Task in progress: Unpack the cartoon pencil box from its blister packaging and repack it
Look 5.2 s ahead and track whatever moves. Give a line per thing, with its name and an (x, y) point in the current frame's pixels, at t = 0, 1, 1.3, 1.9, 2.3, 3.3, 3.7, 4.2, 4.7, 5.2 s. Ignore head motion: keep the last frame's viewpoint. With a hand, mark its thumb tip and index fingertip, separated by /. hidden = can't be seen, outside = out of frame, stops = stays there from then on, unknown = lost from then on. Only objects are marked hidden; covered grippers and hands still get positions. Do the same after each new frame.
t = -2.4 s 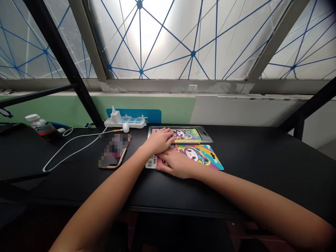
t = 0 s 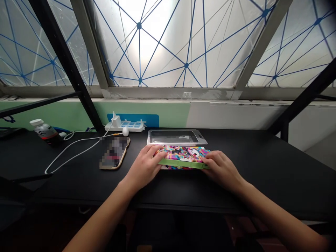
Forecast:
cartoon pencil box: (182, 157) (185, 163) (185, 163) (186, 165) (183, 162) (181, 165) (182, 164) (182, 161) (178, 128) (175, 137)
left hand: (159, 161)/(169, 155) (163, 171)/(154, 144) (158, 159)/(156, 155) (159, 159)/(155, 162) (163, 172)/(155, 146) (158, 163)/(155, 149) (154, 157)/(154, 148) (154, 156)/(152, 146) (164, 132)/(158, 122) (161, 138)/(156, 131)
right hand: (201, 165)/(199, 164) (213, 149)/(206, 156) (209, 177)/(204, 155) (208, 156)/(213, 168) (185, 153)/(187, 154) (200, 173)/(199, 178) (205, 177)/(201, 154) (203, 167)/(202, 152) (196, 137)/(195, 127) (192, 141)/(191, 132)

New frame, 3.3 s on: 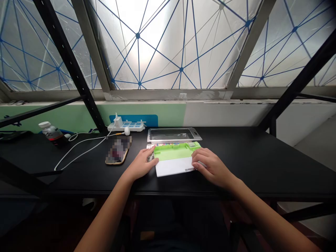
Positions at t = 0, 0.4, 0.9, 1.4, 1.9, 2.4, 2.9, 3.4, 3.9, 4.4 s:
cartoon pencil box: (177, 155) (178, 156) (179, 153) (175, 126) (173, 134) (174, 135) (169, 134) (169, 134) (166, 134) (163, 137)
colorful printed backing card: (171, 145) (171, 145) (171, 145) (171, 145) (171, 145) (171, 145) (177, 149) (180, 150) (183, 154) (204, 144)
clear plastic blister tray: (174, 135) (174, 135) (174, 135) (174, 135) (174, 135) (174, 135) (174, 135) (174, 135) (169, 133) (165, 135)
left hand: (158, 158)/(155, 146) (154, 153)/(154, 145) (154, 151)/(152, 143) (163, 130)/(157, 122) (161, 136)/(156, 130) (164, 140)/(163, 132) (162, 134)/(160, 137) (159, 135)/(157, 128) (159, 135)/(158, 134) (160, 137)/(159, 134)
right hand: (193, 162)/(193, 167) (200, 168)/(197, 149) (197, 160)/(197, 147) (191, 134)/(191, 125) (188, 138)/(187, 130) (186, 139)/(184, 138) (174, 163)/(169, 148) (177, 149)/(179, 146) (178, 148)/(182, 146) (200, 136)/(205, 141)

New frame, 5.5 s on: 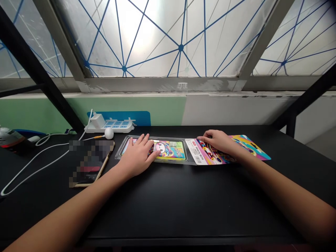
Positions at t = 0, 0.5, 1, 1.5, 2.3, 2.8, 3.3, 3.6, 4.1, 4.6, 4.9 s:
cartoon pencil box: (156, 150) (155, 150) (157, 150) (161, 150) (178, 151) (140, 145) hidden hidden hidden (167, 135) (167, 139)
colorful printed backing card: (227, 150) (224, 159) (227, 161) (233, 160) (227, 161) (201, 159) (185, 160) (186, 160) (183, 160) (175, 150) (173, 153)
clear plastic blister tray: (159, 150) (157, 150) (160, 150) (163, 150) (179, 150) (138, 144) hidden hidden hidden (169, 134) (168, 138)
left hand: (158, 151)/(154, 146) (163, 164)/(157, 144) (160, 168)/(159, 145) (159, 165)/(162, 147) (160, 157)/(160, 138) (142, 150)/(151, 131) (141, 147)/(139, 132) (144, 146)/(136, 131) (142, 139)/(140, 135) (126, 131)/(144, 134) (129, 131)/(135, 138)
right hand: (198, 137)/(204, 143) (195, 139)/(202, 147) (195, 146)/(206, 151) (200, 144)/(213, 149) (201, 149)/(203, 146) (167, 152)/(170, 143) (178, 146)/(180, 144) (195, 145)/(195, 146) (193, 143)/(198, 145) (197, 144)/(204, 145) (194, 154)/(193, 141)

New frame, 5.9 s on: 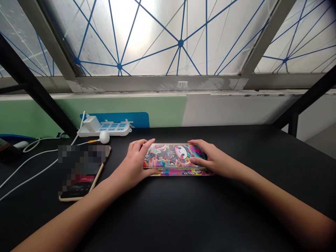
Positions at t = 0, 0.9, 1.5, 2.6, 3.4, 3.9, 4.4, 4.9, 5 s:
cartoon pencil box: (176, 156) (176, 154) hidden hidden hidden hidden (158, 156) (176, 157) (172, 158)
colorful printed backing card: (180, 172) (177, 148) (173, 155) (172, 156) (166, 156) (171, 156) (208, 155) (230, 159) (230, 160)
clear plastic blister tray: (178, 159) (177, 153) hidden hidden hidden hidden (157, 157) (177, 157) (174, 158)
left hand: (156, 168)/(156, 141) (153, 159)/(162, 149) (163, 173)/(159, 146) (162, 171)/(156, 143) (161, 171)/(154, 141) (162, 170)/(154, 141) (163, 172)/(157, 147) (161, 171)/(156, 147) (155, 164)/(152, 148)
right hand: (191, 159)/(188, 144) (194, 158)/(192, 147) (182, 178)/(170, 155) (172, 187)/(165, 154) (151, 176)/(145, 156) (159, 183)/(147, 154) (194, 177)/(180, 152) (214, 168)/(201, 152) (216, 166)/(199, 153)

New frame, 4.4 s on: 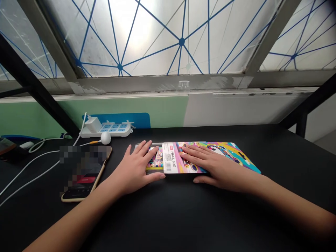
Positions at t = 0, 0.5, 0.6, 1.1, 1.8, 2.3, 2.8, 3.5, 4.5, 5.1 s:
cartoon pencil box: (158, 158) (177, 159) (173, 160) (166, 159) (164, 150) (164, 150) (164, 150) (166, 148) (174, 193) (169, 190)
colorful printed backing card: (209, 158) (234, 162) (234, 164) (231, 161) (263, 164) (170, 187) (165, 184) (169, 179) stops
clear plastic blister tray: (158, 158) (180, 161) (176, 164) (168, 165) (165, 151) stops
left hand: (164, 174)/(158, 148) (161, 173)/(157, 149) (156, 166)/(153, 149) (151, 163)/(146, 150) (149, 151)/(147, 140) (151, 154)/(151, 143) (152, 156)/(150, 143) (152, 154)/(149, 140) (143, 197)/(148, 182) (145, 203)/(136, 167)
right hand: (195, 180)/(180, 154) (216, 170)/(202, 154) (218, 168)/(200, 155) (223, 164)/(204, 154) (238, 160)/(219, 143) (144, 201)/(142, 175) (153, 182)/(150, 182) (173, 149)/(177, 141) (211, 195)/(195, 194) (197, 206)/(189, 173)

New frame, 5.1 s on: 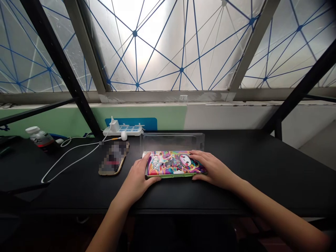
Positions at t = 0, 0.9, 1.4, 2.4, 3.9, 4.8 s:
cartoon pencil box: (174, 165) (179, 163) (178, 162) (171, 158) (176, 157) (170, 138)
left hand: (157, 175)/(151, 153) (158, 170)/(151, 156) (156, 165)/(153, 165) (159, 171)/(155, 150) (157, 169)/(145, 141) (158, 141)/(151, 132)
right hand: (193, 177)/(187, 157) (201, 171)/(194, 155) (195, 154)/(198, 155) (170, 149)/(171, 148) (199, 163)/(197, 146) (187, 141)/(183, 136)

